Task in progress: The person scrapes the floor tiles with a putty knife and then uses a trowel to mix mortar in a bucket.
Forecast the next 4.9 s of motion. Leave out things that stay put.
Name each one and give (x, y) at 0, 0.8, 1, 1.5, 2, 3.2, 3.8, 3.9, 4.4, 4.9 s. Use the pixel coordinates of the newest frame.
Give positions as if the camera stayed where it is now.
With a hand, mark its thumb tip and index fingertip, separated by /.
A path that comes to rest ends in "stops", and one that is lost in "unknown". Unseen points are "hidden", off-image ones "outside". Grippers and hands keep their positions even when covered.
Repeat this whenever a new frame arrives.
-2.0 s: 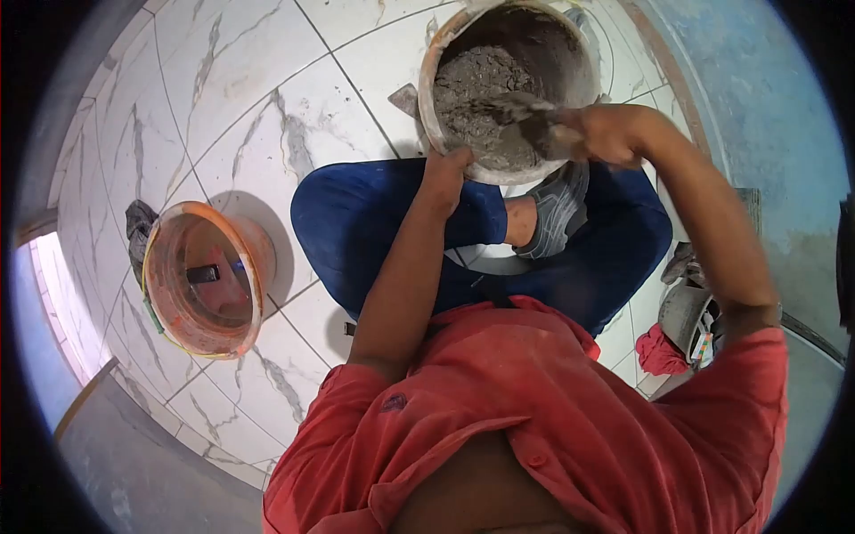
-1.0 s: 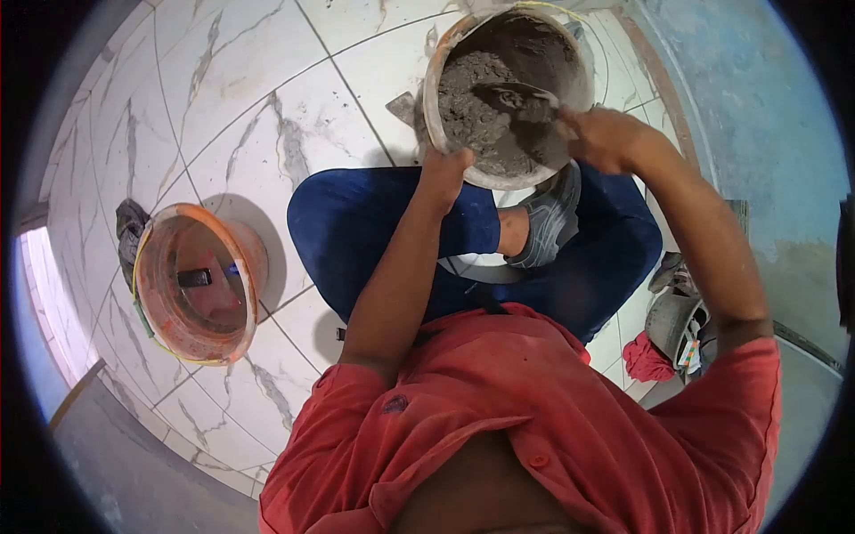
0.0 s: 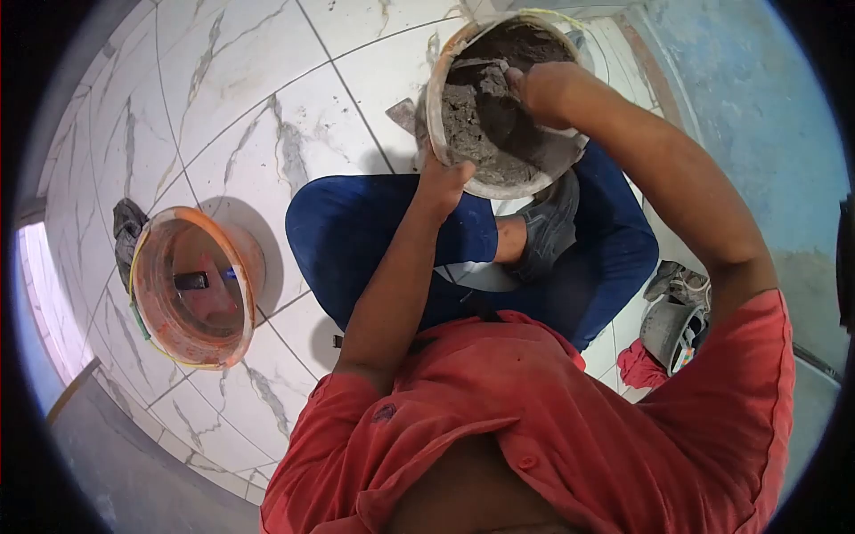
mortar-filled orange bucket: (506, 104) (511, 114) (509, 112) (514, 116) (525, 130) (529, 125) (516, 115) (505, 112) (515, 115) (513, 112)
wooden-handled trowel: (504, 71) (519, 80) (494, 101) (512, 150) (561, 101) (540, 186) (535, 178) (515, 165) (557, 139) (553, 156)
left hand: (469, 164)/(461, 132) (476, 177)/(455, 137) (477, 182)/(452, 139) (482, 183)/(461, 137) (509, 200)/(478, 133) (500, 195)/(477, 138) (482, 183)/(469, 150) (478, 180)/(468, 152) (483, 184)/(473, 157) (479, 180)/(467, 148)
right hand: (536, 101)/(523, 79) (546, 117)/(545, 99) (519, 129)/(509, 105) (550, 190)/(535, 162) (584, 145)/(575, 117) (546, 218)/(541, 192) (565, 227)/(551, 191) (544, 211)/(526, 175) (577, 182)/(563, 145) (588, 200)/(566, 159)

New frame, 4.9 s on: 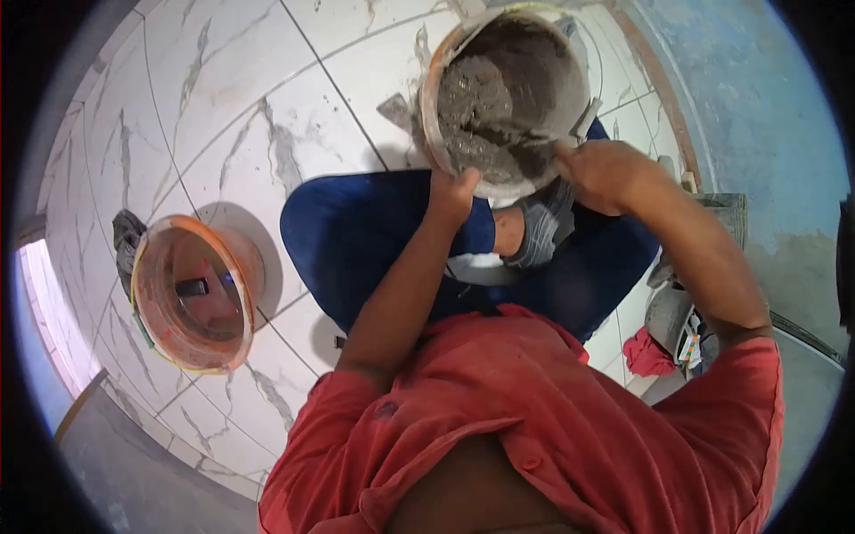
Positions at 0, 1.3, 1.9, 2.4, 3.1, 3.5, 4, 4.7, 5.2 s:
mortar-filled orange bucket: (504, 101) (506, 103) (510, 108) (514, 110) (514, 118) (466, 92) (493, 93) (504, 103) (542, 144)
wooden-handled trowel: (545, 144) (535, 121) (522, 146) (542, 107) (527, 171) (474, 156) (477, 138) (529, 98) (561, 158)
left hand: (472, 172)/(458, 140) (476, 175)/(465, 140) (494, 181)/(450, 125) (504, 187)/(458, 127) (477, 197)/(473, 163) (446, 183)/(454, 158) (459, 174)/(458, 153) (444, 136)/(451, 107) (488, 166)/(471, 106)
right hand: (583, 187)/(559, 146) (566, 157)/(556, 136) (549, 178)/(543, 161) (559, 142)/(558, 132) (545, 198)/(528, 189) (492, 170)/(465, 169) (504, 146)/(463, 140) (557, 147)/(548, 122) (592, 193)/(578, 167)

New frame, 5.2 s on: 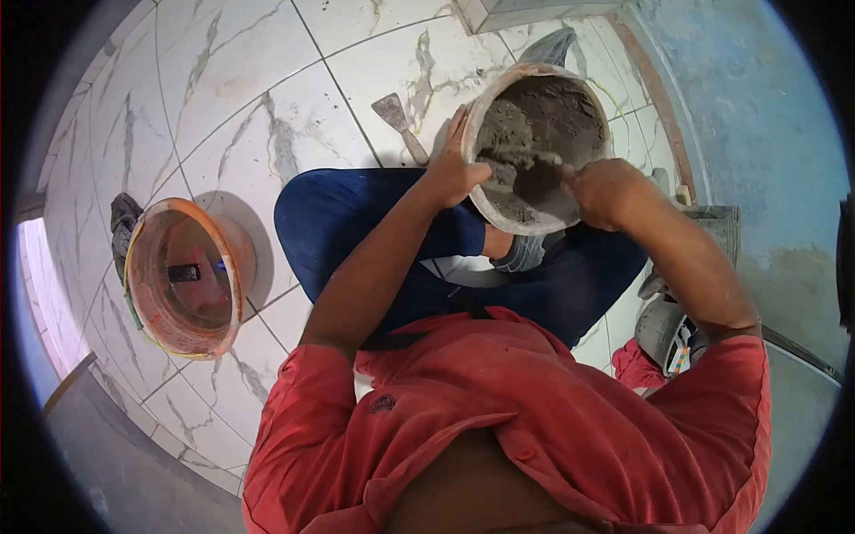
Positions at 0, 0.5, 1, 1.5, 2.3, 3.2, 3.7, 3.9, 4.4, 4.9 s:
mortar-filled orange bucket: (534, 147) (540, 153) (550, 164) (550, 163) (548, 172) (546, 170) (541, 169) stops
wooden-handled trowel: (552, 162) (548, 198) (578, 158) (571, 203) (542, 214) (577, 202) (548, 204) (540, 200) (555, 211) (564, 207)
left hand: (480, 167)/(467, 108) (492, 184)/(480, 127) (500, 202)/(496, 133) (504, 209)/(490, 139) (508, 222)/(508, 150) (507, 221)/(505, 148) (502, 220)/(505, 151) (503, 224)/(508, 157) (505, 220)/(504, 152) (508, 215)/(497, 143)
right hand: (581, 196)/(569, 171) (578, 243)/(564, 216) (593, 202)/(587, 174) (592, 245)/(585, 219) (561, 260)/(557, 239) (594, 240)/(591, 218) (568, 232)/(561, 222) (560, 227)/(553, 223) (570, 233)/(561, 218) (578, 225)/(567, 218)

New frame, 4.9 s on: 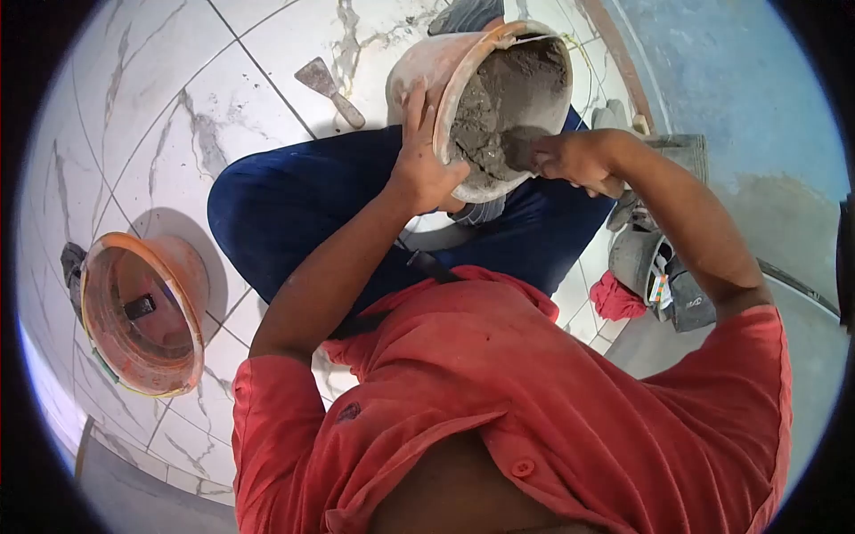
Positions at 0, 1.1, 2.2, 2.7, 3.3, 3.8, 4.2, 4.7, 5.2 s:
mortar-filled orange bucket: (488, 107) (485, 105) (478, 99) (479, 107) (482, 108) (484, 102) (484, 89) (486, 94) (490, 106)
wooden-handled trowel: (522, 148) (516, 135) (511, 118) (507, 140) (505, 132) (476, 150) (501, 115) (538, 95) (529, 134)
left hand: (462, 165)/(438, 88) (463, 163)/(432, 87) (456, 157)/(426, 87) (464, 169)/(438, 93) (468, 174)/(440, 98) (436, 160)/(416, 102) (423, 132)/(415, 94) (439, 146)/(412, 89) (454, 171)/(433, 94)
right hand: (540, 166)/(527, 160) (545, 163)/(523, 138) (546, 144)/(534, 131) (541, 165)/(527, 157) (532, 152)/(528, 140) (484, 175)/(470, 160) (518, 111)/(499, 119) (563, 140)/(552, 108) (558, 168)/(533, 134)

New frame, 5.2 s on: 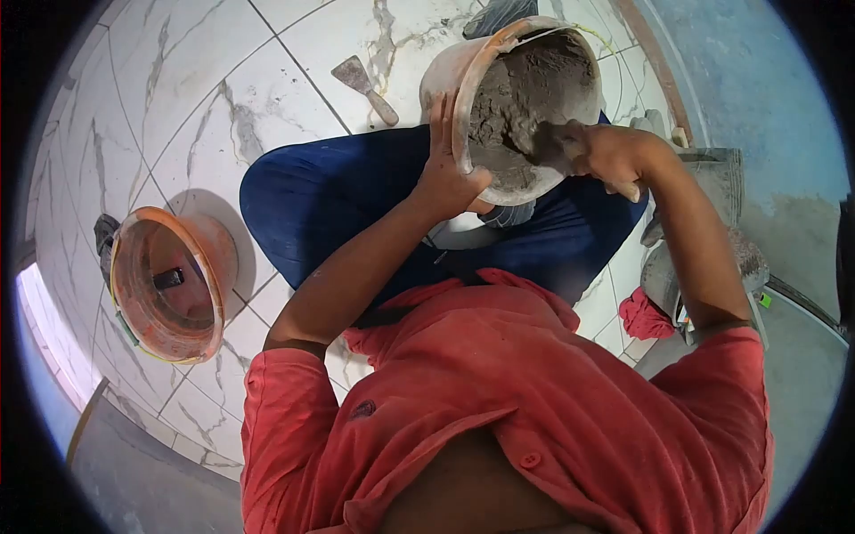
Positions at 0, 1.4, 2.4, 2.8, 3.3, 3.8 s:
wooden-handled trowel: (557, 138) (534, 123) (543, 129) (552, 91) (517, 155) (501, 133)
left hand: (480, 170)/(458, 94) (492, 183)/(461, 106) (486, 179)/(457, 102) (493, 184)/(466, 108) (490, 180)/(467, 106) (460, 151)/(448, 112)
right hand: (585, 173)/(562, 138) (589, 160)/(561, 149) (601, 160)/(579, 152) (579, 119)/(565, 99) (546, 186)/(526, 149) (524, 139)/(502, 140)

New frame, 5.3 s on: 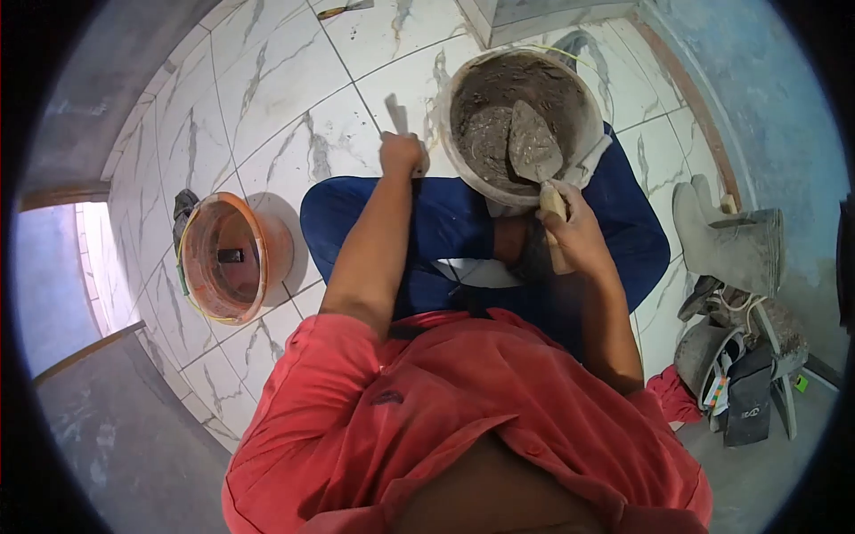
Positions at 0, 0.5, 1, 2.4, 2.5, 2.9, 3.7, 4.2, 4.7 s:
wooden-handled trowel: (546, 182) (535, 159) (541, 157) (548, 183) (547, 185) (553, 195) (575, 190) (546, 163) (524, 196)
putty knife: (403, 131) (501, 168) (495, 167) (530, 175) (530, 175) (532, 166) (483, 140) (505, 170) (499, 137)
left hand: (408, 136)/(392, 139) (477, 194)/(485, 155) (481, 206)/(490, 161) (526, 198)/(530, 169) (524, 196)/(528, 168) (530, 185)/(532, 163) (476, 157)/(482, 136) (496, 195)/(498, 167) (496, 156)/(499, 129)
right hand: (544, 217)/(552, 184) (527, 217)/(542, 165) (533, 223)/(542, 164) (530, 250)/(548, 193) (529, 251)/(549, 196) (537, 258)/(554, 205) (579, 250)/(580, 195) (546, 227)/(555, 168) (526, 257)/(531, 200)

